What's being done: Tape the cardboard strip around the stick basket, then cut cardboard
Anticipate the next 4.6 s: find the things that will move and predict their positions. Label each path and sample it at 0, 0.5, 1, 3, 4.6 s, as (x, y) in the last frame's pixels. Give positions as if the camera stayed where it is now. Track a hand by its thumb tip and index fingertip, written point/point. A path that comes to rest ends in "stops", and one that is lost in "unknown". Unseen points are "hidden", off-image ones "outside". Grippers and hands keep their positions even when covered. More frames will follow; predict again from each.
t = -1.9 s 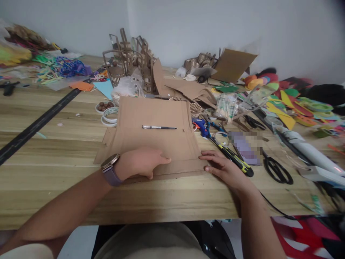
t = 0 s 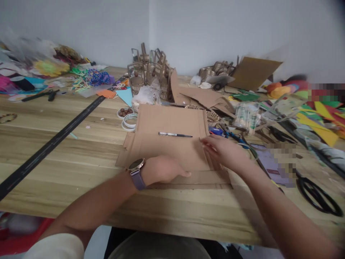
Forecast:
black and clear pen: (175, 135) (202, 129) (243, 176) (255, 205) (240, 195)
narrow cardboard strip: (189, 178) (185, 178) (181, 178) (196, 177) (186, 179)
left hand: (173, 176)/(192, 176) (174, 175)/(191, 176) (169, 175)/(189, 176) (189, 180)/(217, 172) (188, 180)/(221, 179)
right hand: (205, 145)/(200, 144) (196, 134)/(195, 132) (227, 166)/(227, 170) (230, 184)/(235, 184) (228, 189)/(231, 186)

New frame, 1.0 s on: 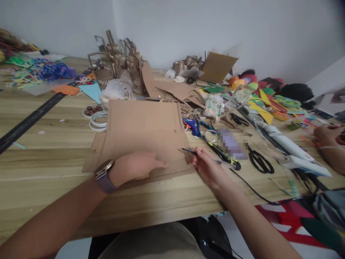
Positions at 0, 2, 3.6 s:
black and clear pen: (208, 158) (218, 180) (209, 174)
narrow cardboard strip: (159, 170) (172, 167) (165, 170)
left hand: (147, 170)/(166, 166) (167, 170)/(191, 158) (167, 170)/(195, 163)
right hand: (196, 151)/(197, 155) (201, 167)/(205, 166) (200, 171)/(202, 168)

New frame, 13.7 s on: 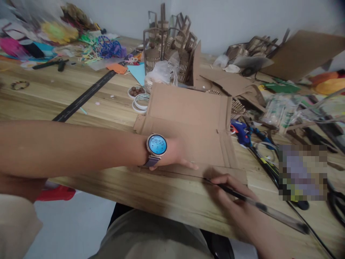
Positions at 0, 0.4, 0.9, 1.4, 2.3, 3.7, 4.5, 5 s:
black and clear pen: (256, 204) (232, 197) (226, 186) (242, 182) (241, 191) (242, 196) stops
narrow cardboard strip: (191, 171) (187, 168) (185, 160) (194, 157) (197, 168) (199, 169) stops
left hand: (160, 160)/(195, 162) (149, 157)/(194, 168) (135, 145)/(130, 146) (140, 170)/(136, 172) (175, 170)/(176, 171) (172, 172)/(177, 171) (173, 171)/(176, 172) (182, 173)/(180, 173)
right hand: (214, 186)/(213, 186) (216, 180)/(208, 170) (210, 171)/(205, 167) (222, 169)/(218, 164) (225, 175)/(219, 175) (224, 179)/(221, 177) stops

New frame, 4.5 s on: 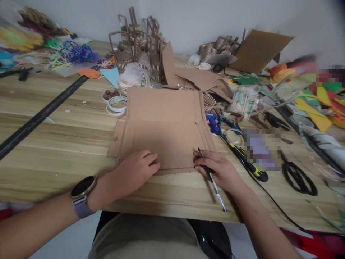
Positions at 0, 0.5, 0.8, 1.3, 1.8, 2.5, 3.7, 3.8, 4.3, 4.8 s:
black and clear pen: (212, 179) (212, 180) (213, 179) (213, 179) (216, 179) (204, 179) (231, 177) (221, 175) (244, 175) (214, 173)
left hand: (151, 167)/(155, 168) (159, 168)/(157, 168) (159, 169)/(157, 170) (161, 166)/(169, 166) (156, 167)/(190, 164) (158, 164)/(192, 163) (157, 167)/(190, 163) (157, 168)/(190, 163) (158, 167)/(193, 163) (148, 159)/(159, 142)
right hand: (197, 167)/(195, 165) (197, 167)/(195, 165) (197, 167)/(195, 165) (197, 166)/(194, 165) (200, 164)/(195, 160) (177, 174)/(175, 175) (200, 169)/(200, 171) (193, 170)/(192, 171) (212, 168)/(211, 170) (204, 161)/(200, 160)

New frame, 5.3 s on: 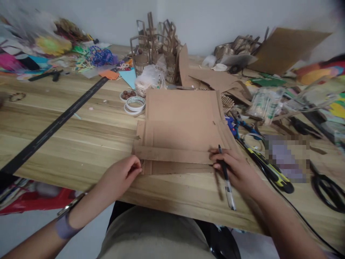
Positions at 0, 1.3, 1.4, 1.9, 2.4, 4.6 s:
black and clear pen: (226, 177) (214, 181) stops
narrow cardboard strip: (182, 156) (183, 162) stops
left hand: (138, 167)/(136, 171) (135, 170)/(146, 165) (136, 170)/(145, 165) (137, 170)/(146, 164) (137, 168)/(146, 163) unknown
right hand: (216, 163)/(211, 162) (204, 167)/(199, 167) stops

